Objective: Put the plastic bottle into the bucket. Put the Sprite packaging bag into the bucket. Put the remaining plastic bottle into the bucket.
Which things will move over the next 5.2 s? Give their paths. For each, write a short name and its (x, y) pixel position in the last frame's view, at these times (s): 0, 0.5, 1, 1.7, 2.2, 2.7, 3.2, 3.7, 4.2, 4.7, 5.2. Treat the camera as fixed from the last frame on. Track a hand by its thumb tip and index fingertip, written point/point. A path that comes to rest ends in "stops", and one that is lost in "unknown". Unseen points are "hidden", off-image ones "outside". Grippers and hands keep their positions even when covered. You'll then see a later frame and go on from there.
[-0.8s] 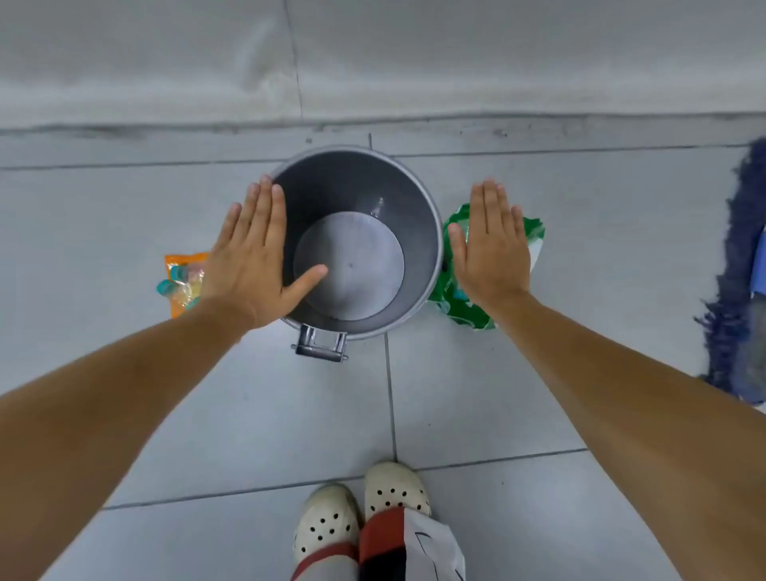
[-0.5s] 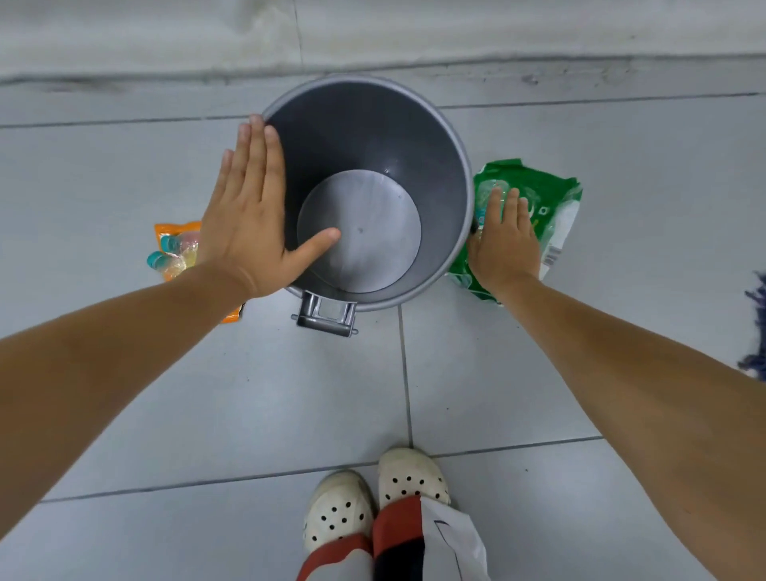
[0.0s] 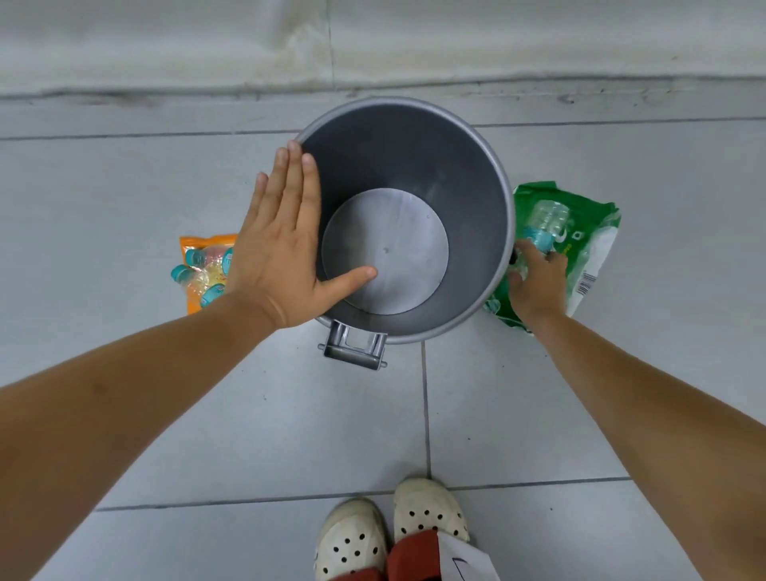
clear plastic bottle with teal label: (542, 235) (434, 209) (364, 215) (364, 215) hidden hidden hidden hidden hidden hidden hidden
green Sprite packaging bag: (560, 252) (560, 252) (553, 251) (669, 190) (465, 168) (382, 169) (383, 200) stops
clear plastic bottle with teal label: (206, 291) (206, 291) (206, 291) (206, 291) (206, 291) (206, 291) (206, 291) (206, 291) (216, 294) (200, 284) (368, 223)
left hand: (371, 259)/(307, 157) (375, 256)/(307, 154) (376, 259)/(307, 157) (379, 259)/(309, 157) (379, 272)/(301, 161) (378, 266)/(298, 156) (375, 263)/(298, 155) (335, 228)/(270, 162) (236, 303)/(201, 284) (232, 288)/(206, 266) (391, 302)/(392, 254)
right hand: (520, 268)/(520, 237) (433, 260)/(429, 211) (543, 298)/(569, 277) (644, 286)/(678, 269) (553, 246)/(551, 210) (423, 243)/(444, 219) (404, 223)/(455, 145) (406, 219)/(454, 147) (402, 217)/(448, 144) (406, 214)/(449, 146) (425, 202)/(446, 142)

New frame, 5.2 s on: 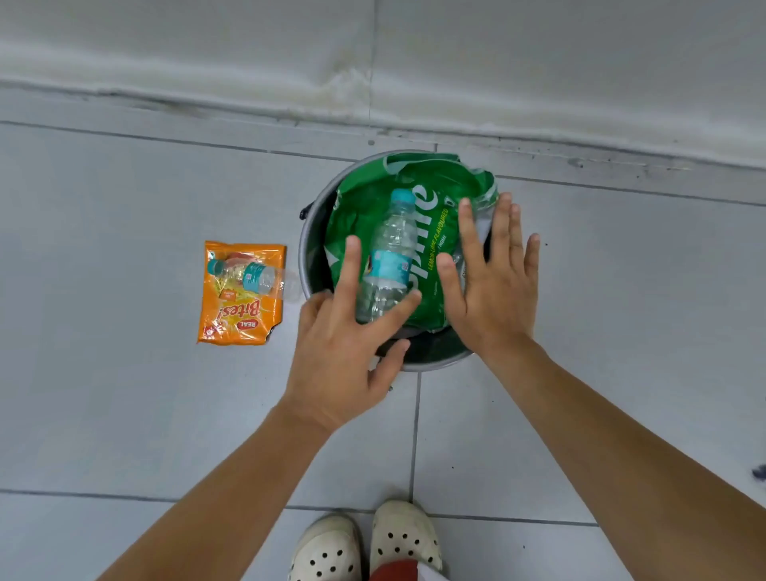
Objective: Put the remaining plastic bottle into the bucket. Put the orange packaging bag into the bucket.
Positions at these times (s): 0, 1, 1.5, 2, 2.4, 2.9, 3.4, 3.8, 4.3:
clear plastic bottle with teal label: (390, 259) (396, 298) (396, 298) (396, 298) (396, 298) (396, 298) (396, 298) hidden hidden
clear plastic bottle with teal label: (255, 277) (255, 290) (247, 244) (439, 284) stops
orange snack bag: (242, 294) (242, 294) (242, 294) (242, 294) (252, 304) (269, 322) (197, 232) (396, 245) (394, 261)
left hand: (404, 335)/(410, 292) (295, 307)/(288, 296) (293, 294)/(299, 282) (284, 299)/(226, 271) (275, 350)/(254, 314) (282, 366)/(253, 317) (246, 283)/(189, 253) (375, 300)/(356, 240) (429, 333)/(411, 293)
right hand: (445, 250)/(470, 200) (449, 249)/(462, 201) (449, 248)/(460, 202) (452, 248)/(462, 200) (451, 248)/(462, 200) (450, 249)/(464, 199) (453, 249)/(466, 201) (465, 246)/(478, 198) (478, 245)/(492, 198)

